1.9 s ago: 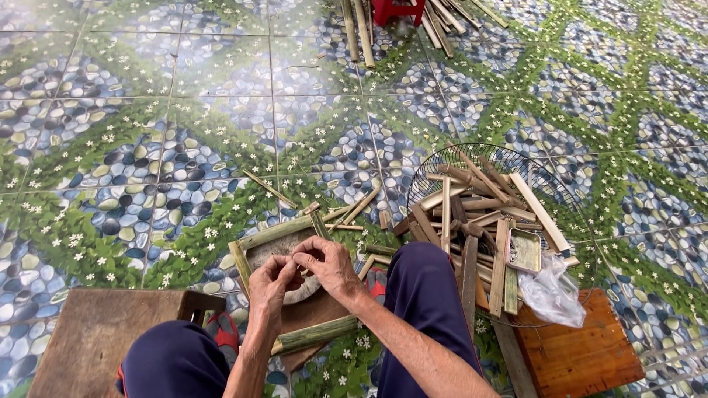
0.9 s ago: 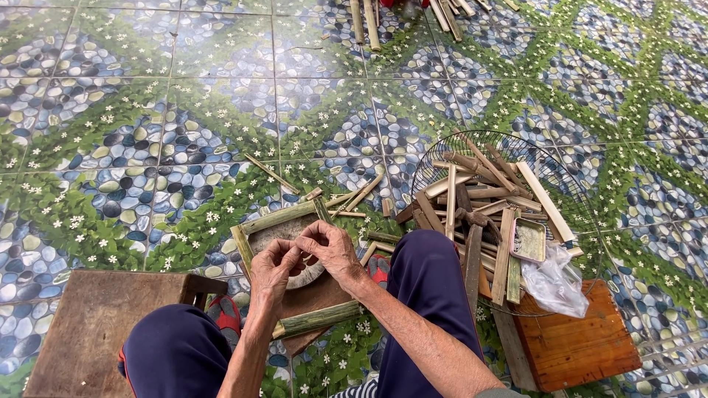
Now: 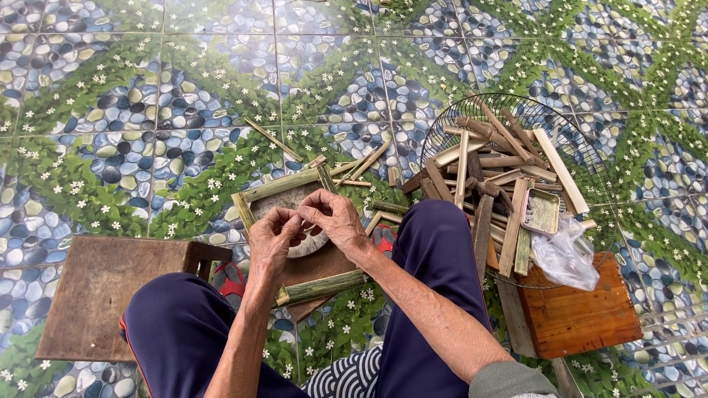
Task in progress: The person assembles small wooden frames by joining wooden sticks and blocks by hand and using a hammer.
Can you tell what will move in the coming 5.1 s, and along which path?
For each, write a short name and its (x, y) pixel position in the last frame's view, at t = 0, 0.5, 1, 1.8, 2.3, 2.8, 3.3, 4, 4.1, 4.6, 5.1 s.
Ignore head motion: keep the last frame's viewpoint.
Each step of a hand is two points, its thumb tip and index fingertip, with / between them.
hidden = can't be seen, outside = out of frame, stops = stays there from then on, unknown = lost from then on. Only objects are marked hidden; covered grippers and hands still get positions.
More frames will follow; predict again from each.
small metal nail: (298, 213) (297, 213) (298, 215) (295, 213) (295, 211) (296, 209) (295, 207) (288, 202) (272, 204) (238, 197) (236, 201)
left hand: (300, 214)/(300, 218) (298, 217)/(299, 221) (302, 216)/(297, 218) (300, 217)/(293, 221) (297, 214)/(292, 217) (298, 212)/(293, 212) (296, 209)/(292, 211) (284, 204)/(281, 206) (271, 205)/(269, 207) (236, 199)/(234, 205) (236, 205)/(232, 210)
right hand: (295, 207)/(301, 209) (296, 210)/(299, 210) (296, 208)/(301, 211) (298, 210)/(301, 211) (299, 207)/(297, 205) (299, 207)/(297, 202) (299, 208)/(299, 200) (296, 206)/(295, 195) (299, 207)/(297, 197) (286, 220)/(286, 214) (332, 204)/(336, 187)

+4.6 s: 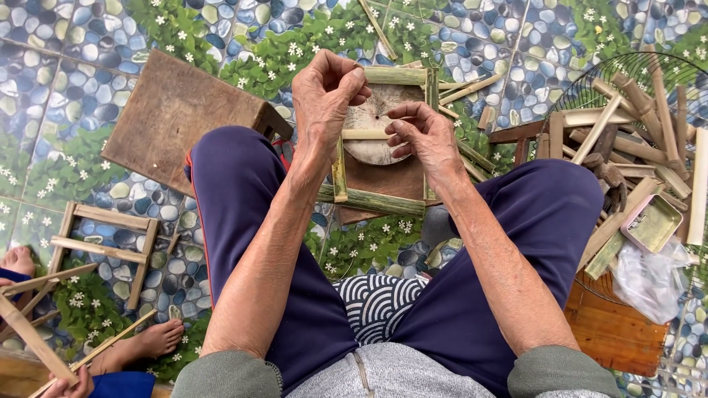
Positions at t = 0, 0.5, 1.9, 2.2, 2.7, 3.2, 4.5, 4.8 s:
small metal nail: (363, 69) (355, 74) (334, 94) (362, 96) (365, 92) (363, 92) (366, 87) (370, 87)
left hand: (360, 71)/(356, 78) (352, 79)/(348, 83) (336, 99)/(334, 102) (365, 101)/(363, 93) (367, 98)/(366, 90) (358, 95)/(359, 97) (362, 94)/(363, 94) (365, 95)/(367, 96)
right hand: (393, 121)/(393, 114) (431, 123)/(445, 105) (416, 142)/(434, 130) (423, 139)/(439, 126) (427, 139)/(445, 128) (423, 139)/(444, 128) (428, 127)/(445, 112) (372, 184)/(375, 163)

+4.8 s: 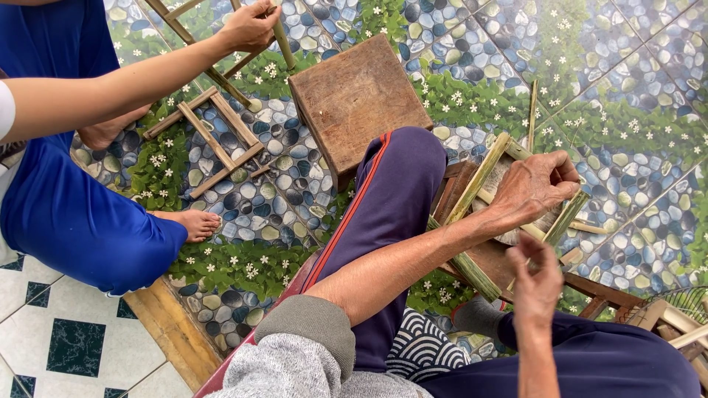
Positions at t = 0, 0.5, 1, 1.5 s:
left hand: (572, 185)/(570, 186) (579, 193)/(580, 191) stops
right hand: (508, 250)/(520, 236) (417, 280)/(415, 283) (398, 283)/(404, 298) (398, 283)/(404, 297)

